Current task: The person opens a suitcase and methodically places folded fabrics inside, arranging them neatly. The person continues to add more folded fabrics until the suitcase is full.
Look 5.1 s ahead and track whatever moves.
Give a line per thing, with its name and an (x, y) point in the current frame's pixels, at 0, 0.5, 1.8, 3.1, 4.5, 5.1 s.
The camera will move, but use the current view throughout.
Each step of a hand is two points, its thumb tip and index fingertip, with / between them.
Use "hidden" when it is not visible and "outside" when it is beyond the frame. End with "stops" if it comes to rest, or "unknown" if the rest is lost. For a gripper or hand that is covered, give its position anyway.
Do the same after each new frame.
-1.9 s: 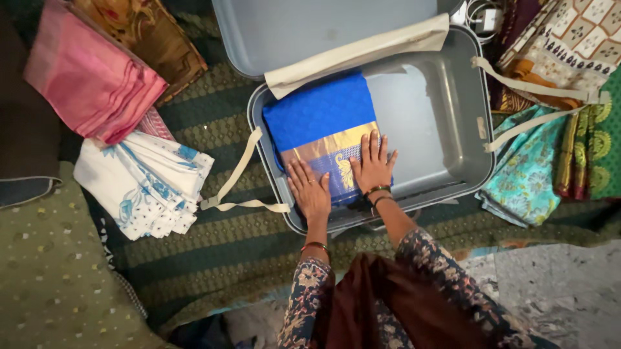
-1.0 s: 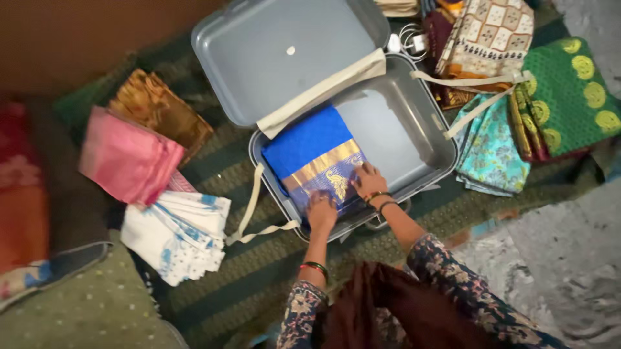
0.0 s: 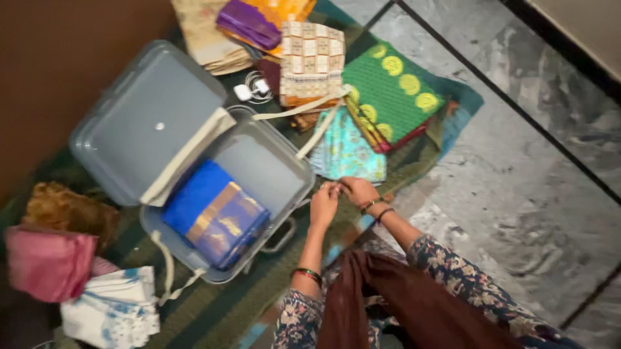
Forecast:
green folded saree with gold motifs: (391, 95) (391, 95) (390, 86) (344, 145) (253, 170) (252, 169)
left hand: (337, 188)/(336, 188) (375, 138)/(367, 141) (385, 101)/(376, 110) (333, 192)/(316, 174) (263, 196)/(248, 196) (273, 201)/(241, 207)
right hand: (339, 186)/(341, 184) (386, 141)/(386, 140) (401, 111)/(401, 113) (389, 112)/(365, 121) (283, 173)/(285, 146) (267, 170)/(264, 145)

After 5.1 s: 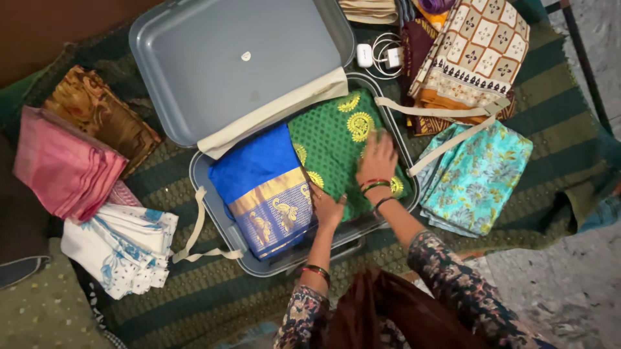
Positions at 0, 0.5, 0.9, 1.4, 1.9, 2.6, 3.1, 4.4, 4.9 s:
left hand: (347, 195)/(307, 183) (365, 202)/(352, 171) (362, 204)/(351, 174) (349, 197)/(331, 174) (291, 213)/(271, 198) (270, 221)/(242, 215) (296, 206)/(279, 188) (295, 207)/(275, 193) (295, 235)/(274, 222)
right hand: (359, 159)/(373, 131) (343, 130)/(353, 99) (350, 158)/(363, 133) (356, 174)/(373, 150) (308, 212)/(301, 186) (286, 226)/(270, 215) (301, 255)/(285, 234) (331, 179)/(335, 153) (242, 211)/(223, 197)

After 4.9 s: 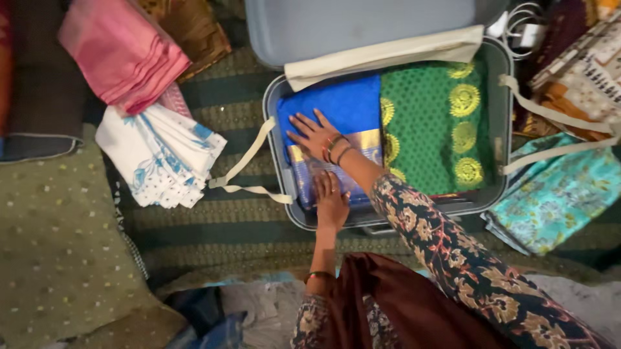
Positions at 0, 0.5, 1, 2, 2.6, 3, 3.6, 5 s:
left hand: (348, 191)/(330, 171) (348, 164)/(338, 135) (353, 182)/(334, 150) (379, 169)/(369, 143) (421, 176)/(418, 148) (413, 175)/(406, 152) (420, 182)/(414, 157) (321, 177)/(316, 164)
right hand: (302, 150)/(286, 130) (330, 214)/(314, 204) (346, 179)/(337, 149) (383, 161)/(393, 133) (434, 150)/(461, 126) (395, 156)/(402, 129) (432, 132)/(462, 115) (326, 145)/(320, 116)

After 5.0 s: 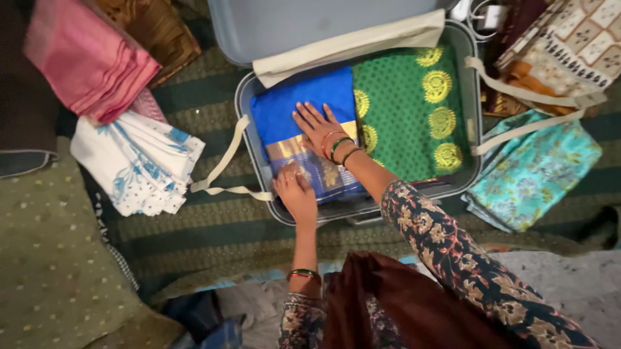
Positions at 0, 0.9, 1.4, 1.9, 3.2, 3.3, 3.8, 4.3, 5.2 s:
left hand: (301, 174)/(295, 162) (335, 177)/(307, 147) (336, 181)/(308, 151) (388, 151)/(377, 125) (417, 144)/(415, 116) (419, 146)/(416, 118) (411, 150)/(405, 124) (327, 156)/(300, 138) (333, 180)/(306, 148)
right hand: (304, 142)/(295, 114) (333, 174)/(325, 146) (334, 179)/(326, 153) (375, 146)/(380, 119) (416, 110)/(430, 83) (412, 93)/(428, 63) (400, 107)/(415, 75) (380, 136)/(393, 108) (326, 180)/(320, 156)

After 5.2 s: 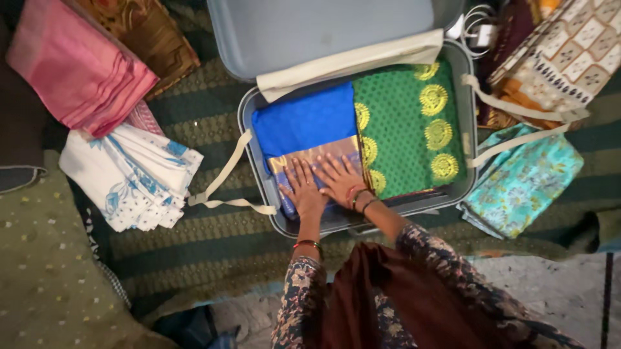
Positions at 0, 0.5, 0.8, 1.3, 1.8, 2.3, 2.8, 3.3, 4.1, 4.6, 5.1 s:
pink folded saree: (81, 66) (81, 66) (81, 66) (81, 66) (81, 66) (81, 66) (73, 51) (83, 58) (120, 122) (228, 173) (328, 191)
left hand: (328, 192)/(301, 160) (335, 204)/(324, 187) (363, 216)/(364, 211) (318, 202)/(314, 195) (193, 200)/(191, 193) (121, 109)/(122, 105) (97, 83)/(56, 85) (90, 79)/(72, 108) (106, 136)/(113, 118) (198, 201)/(195, 177) (302, 220)/(290, 195)
right hand: (322, 191)/(316, 167) (344, 219)/(341, 201) (376, 211)/(371, 204) (333, 190)/(327, 186) (211, 187)/(210, 182) (142, 100)/(144, 95) (126, 46)/(149, 35) (120, 49)/(144, 57) (159, 107)/(158, 86) (286, 178)/(289, 158) (374, 189)/(370, 160)

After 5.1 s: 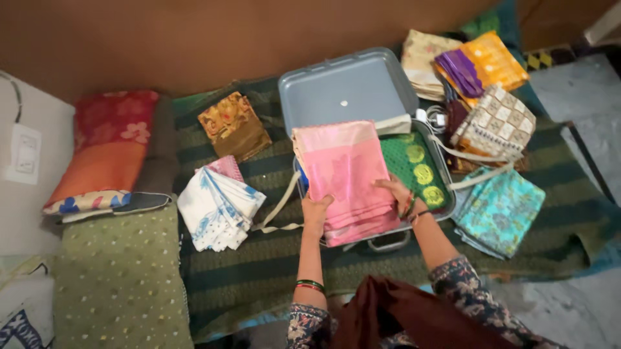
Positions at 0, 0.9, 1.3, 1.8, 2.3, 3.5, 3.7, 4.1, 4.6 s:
pink folded saree: (345, 181) (348, 177) (335, 178) stops
left hand: (331, 195)/(323, 184) (335, 194)/(326, 186) (324, 193)/(314, 186) (322, 191)/(310, 184) (323, 195)/(300, 184) (339, 185)/(329, 170) stops
right hand: (375, 183)/(371, 173) (375, 186)/(372, 171) (361, 185)/(359, 171) (357, 186)/(355, 172) (356, 186)/(360, 173) (342, 184)/(344, 163) (341, 184)/(344, 165) (340, 182)/(344, 163) (331, 164)/(335, 144)

